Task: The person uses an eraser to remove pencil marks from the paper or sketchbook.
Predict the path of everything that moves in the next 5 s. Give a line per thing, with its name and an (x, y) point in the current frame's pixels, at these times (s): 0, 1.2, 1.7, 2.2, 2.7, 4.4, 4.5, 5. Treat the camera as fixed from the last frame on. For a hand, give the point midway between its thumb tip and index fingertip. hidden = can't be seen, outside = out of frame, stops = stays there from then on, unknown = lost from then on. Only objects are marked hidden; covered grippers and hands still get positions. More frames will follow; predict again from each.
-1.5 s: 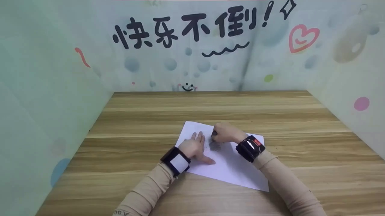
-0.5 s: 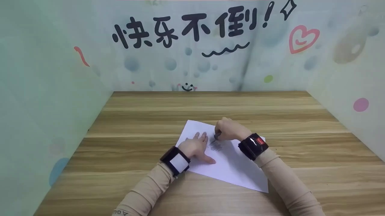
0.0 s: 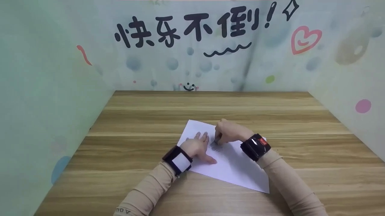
dark gray eraser: (217, 139) (219, 139) (221, 130) (213, 134) (210, 137) (209, 143) (209, 140) (212, 136)

